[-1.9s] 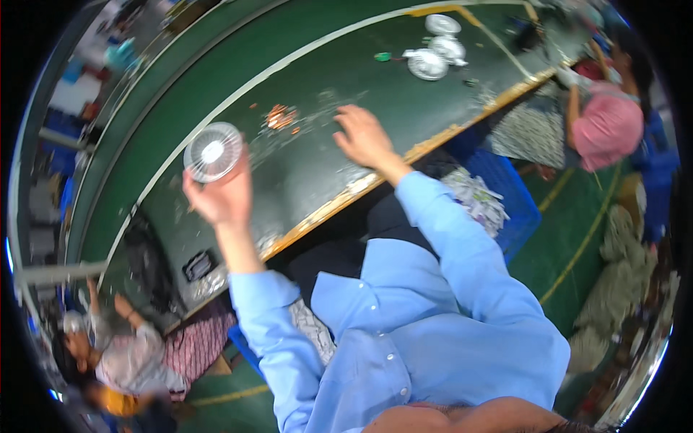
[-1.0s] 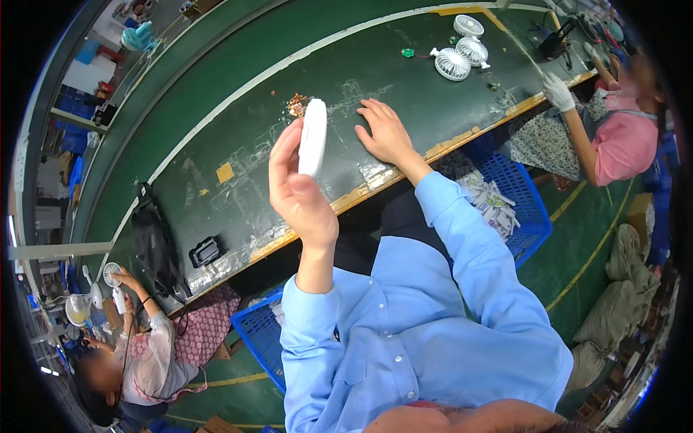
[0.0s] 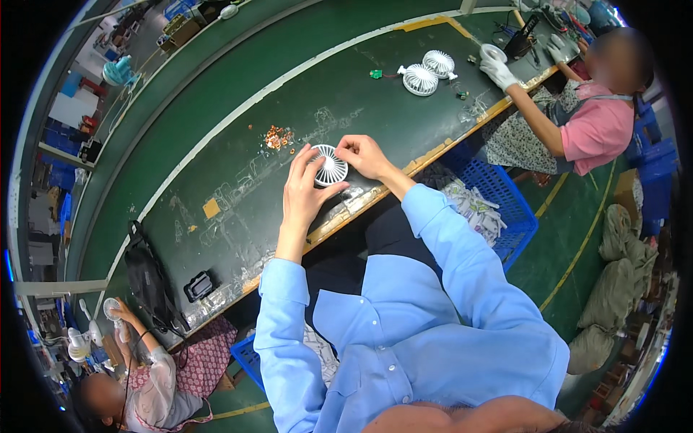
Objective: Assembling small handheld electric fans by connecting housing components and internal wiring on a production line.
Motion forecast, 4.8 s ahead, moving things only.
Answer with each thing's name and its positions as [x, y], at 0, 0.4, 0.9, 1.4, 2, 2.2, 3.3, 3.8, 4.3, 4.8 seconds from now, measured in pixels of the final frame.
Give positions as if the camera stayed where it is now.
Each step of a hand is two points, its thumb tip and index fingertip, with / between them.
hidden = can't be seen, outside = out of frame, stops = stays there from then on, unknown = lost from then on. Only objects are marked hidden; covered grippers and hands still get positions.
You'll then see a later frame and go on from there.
round white fan grille: [327, 166] [318, 171] [431, 13] stops
white fan head with wired circuit board: hidden hidden hidden hidden [126, 270] [126, 270] [208, 166] [200, 162] [226, 163] [277, 203]
white handle shell with purple battery: hidden hidden hidden hidden hidden hidden [189, 157] [181, 162] [340, 147] [355, 220]
left hand: [343, 184]/[321, 158] [235, 195]/[217, 190] [235, 196]/[220, 192] [229, 196]/[212, 191] [231, 198]/[216, 193] [231, 199]/[216, 193] [217, 175]/[190, 175] [213, 160]/[186, 159] [240, 177]/[214, 146] [276, 215]/[266, 183]
right hand: [335, 152]/[339, 155] [323, 153]/[329, 158] [361, 97]/[364, 98] [318, 200]/[323, 183] [354, 182]/[356, 166] [352, 153]/[354, 139] [346, 139]/[353, 122] [343, 141]/[349, 125] [362, 128]/[359, 115] [359, 196]/[349, 211]

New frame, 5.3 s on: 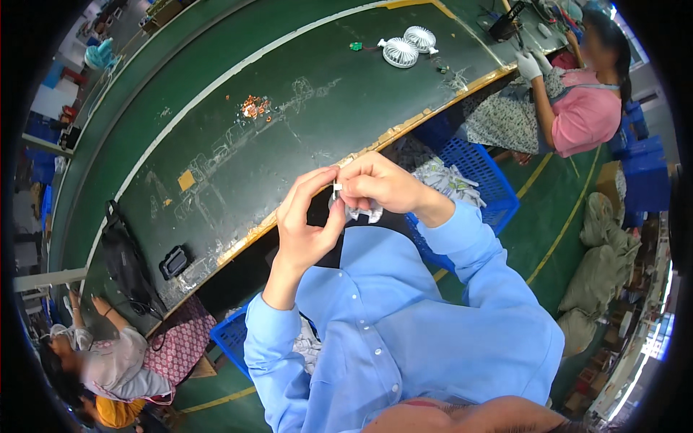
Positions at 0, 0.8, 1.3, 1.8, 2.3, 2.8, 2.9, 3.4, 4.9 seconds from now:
white fan head with wired circuit board: [294, 193] [354, 238] [384, 242] [369, 243] [375, 273] [378, 274] [393, 273] [369, 227] [400, 73]
white handle shell with purple battery: [357, 210] [408, 256] [433, 283] [422, 283] [441, 265] hidden hidden hidden hidden
white fan head with wired circuit board: hidden hidden hidden hidden hidden [70, 251] [70, 251] [70, 251] [144, 172]
white handle shell with green battery: hidden hidden hidden hidden hidden hidden hidden [151, 156] [186, 170]
left hand: [340, 202]/[332, 170] [378, 250]/[378, 243] [403, 275]/[405, 268] [398, 273]/[398, 267] [371, 266]/[373, 257] [384, 254]/[386, 246] [397, 259]/[401, 250] [386, 252]/[391, 243] [157, 170]/[134, 172]
right hand: [344, 190]/[353, 207] [388, 250]/[406, 261] [416, 278]/[432, 287] [412, 274]/[424, 284] [428, 257]/[451, 264] [438, 223]/[438, 207] [413, 247]/[406, 231] [383, 258]/[370, 221] [363, 207]/[361, 183]

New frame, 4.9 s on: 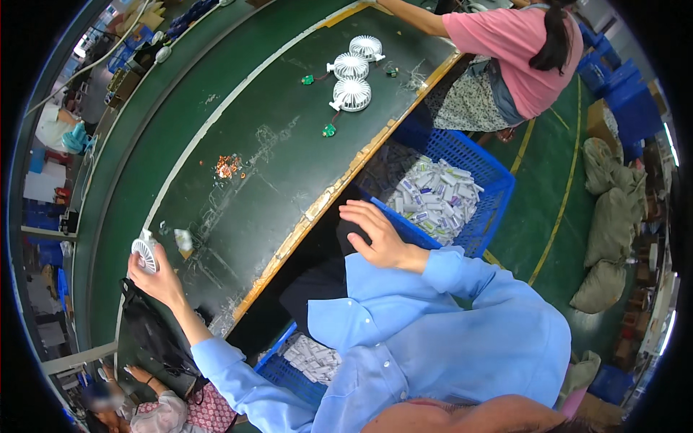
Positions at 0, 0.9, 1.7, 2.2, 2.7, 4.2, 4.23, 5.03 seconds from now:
white fan head with wired circuit board: [144, 255] [328, 253] [351, 260] [369, 249] [385, 240] [343, 89] stops
white handle shell with green battery: [183, 240] [366, 273] [389, 297] [408, 281] hidden hidden hidden hidden
white fan head with exposed blades: hidden hidden hidden hidden hidden [143, 281] [144, 280] [137, 262]
left hand: [157, 246]/[138, 251] [340, 266]/[321, 239] [354, 276]/[354, 270] [370, 275]/[369, 265] [387, 258]/[386, 248] [166, 270]/[146, 277] [164, 272]/[144, 280] [141, 258]/[137, 252]
right hand: [352, 236]/[343, 214] [369, 251]/[368, 262] [360, 279]/[368, 292] [387, 271]/[399, 282] [402, 258]/[389, 216] [303, 175]/[296, 146] [297, 185]/[289, 156] [291, 194]/[288, 172]

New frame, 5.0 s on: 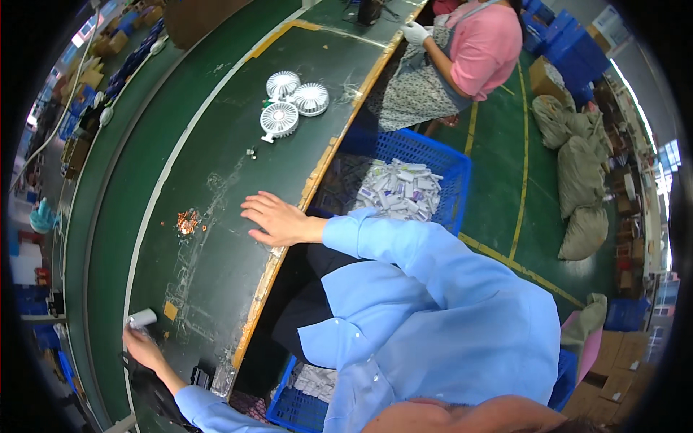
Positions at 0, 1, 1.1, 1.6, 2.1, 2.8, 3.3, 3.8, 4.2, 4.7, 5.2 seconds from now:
white fan head with exposed blades: [129, 333] [312, 260] [321, 268] [336, 303] [303, 270] [299, 271] [325, 273] [329, 289] [333, 303] [312, 286] [316, 150]
white handle shell with purple battery: [142, 318] [323, 221] [330, 225] [348, 248] [348, 239] [360, 283] [356, 287] [364, 289] [388, 276] hidden hidden
left hand: [131, 329]/[126, 323] [291, 242]/[291, 235] [298, 248]/[297, 239] [324, 262]/[320, 259] [315, 269]/[307, 269] [337, 269]/[331, 266] [332, 283]/[327, 277] [334, 285]/[331, 277] [311, 297]/[307, 290] [333, 282]/[322, 268] [196, 300]/[175, 300]
right hand: [253, 235]/[245, 214] [313, 236]/[287, 215] [320, 238]/[294, 222] [329, 257]/[308, 254] [336, 233]/[307, 229] [340, 263]/[336, 253] [335, 278]/[337, 280] [337, 284]/[344, 286] [379, 270]/[390, 270] [375, 273]/[354, 224] [317, 168]/[317, 126]

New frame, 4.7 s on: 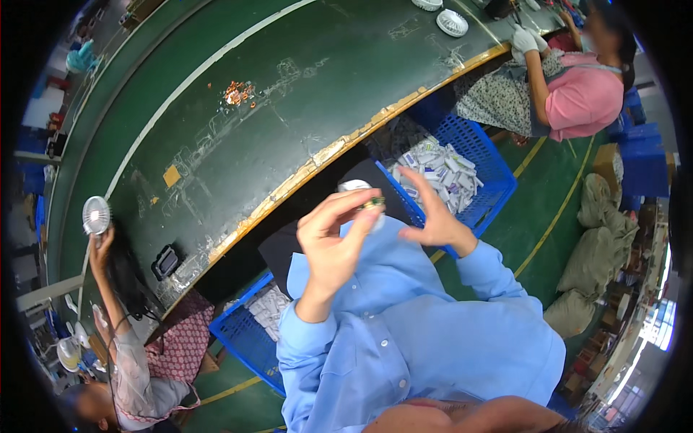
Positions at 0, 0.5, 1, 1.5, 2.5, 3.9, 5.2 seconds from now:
white fan head with exposed blades: [361, 201] [400, 89] [401, 39] [403, 46] [409, 80] [403, 29] [403, 29]
white fan head with wired circuit board: [96, 215] [96, 215] [151, 195] [157, 179] [177, 187] [304, 140] hidden
white handle shell with green battery: hidden [137, 176] [137, 176] [164, 165] [225, 154] [328, 110] [396, 230]
left hand: [374, 212]/[371, 192] [205, 176]/[183, 167] [164, 189]/[141, 203] [161, 179]/[139, 184] [172, 215]/[142, 179] [256, 189]/[274, 150] [364, 234]/[366, 218]
right hand: [400, 230]/[403, 173] [392, 106]/[412, 69] [395, 47]/[407, 27] [418, 39]/[411, 43] [446, 77]/[426, 53] [354, 113]/[334, 91] [369, 227]/[380, 232]

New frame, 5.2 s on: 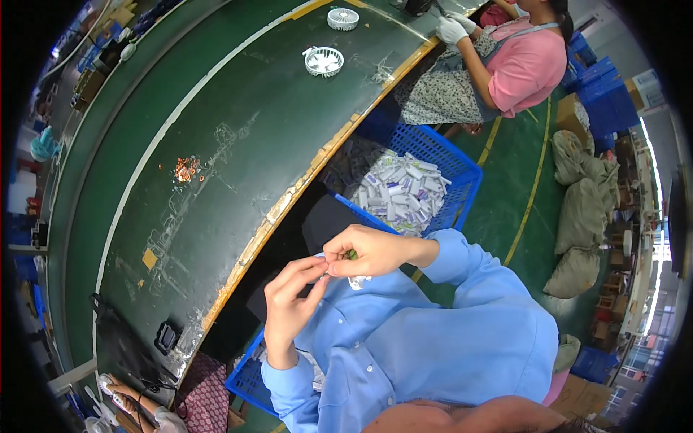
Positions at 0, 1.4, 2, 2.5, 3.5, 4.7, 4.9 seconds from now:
white fan head with exposed blades: [324, 61] [324, 61] [324, 61] [339, 56] [396, 46] stops
white fan head with wired circuit board: hidden [315, 139] [320, 87] stops
left hand: [328, 278]/[324, 265] [231, 241]/[209, 231] [228, 246]/[208, 239] stops
right hand: [331, 271]/[343, 272] [319, 156]/[316, 129] [344, 74]/[335, 60] [353, 66]/[353, 61] [386, 57]/[384, 51] [262, 138]/[260, 116] [263, 140]/[262, 119]

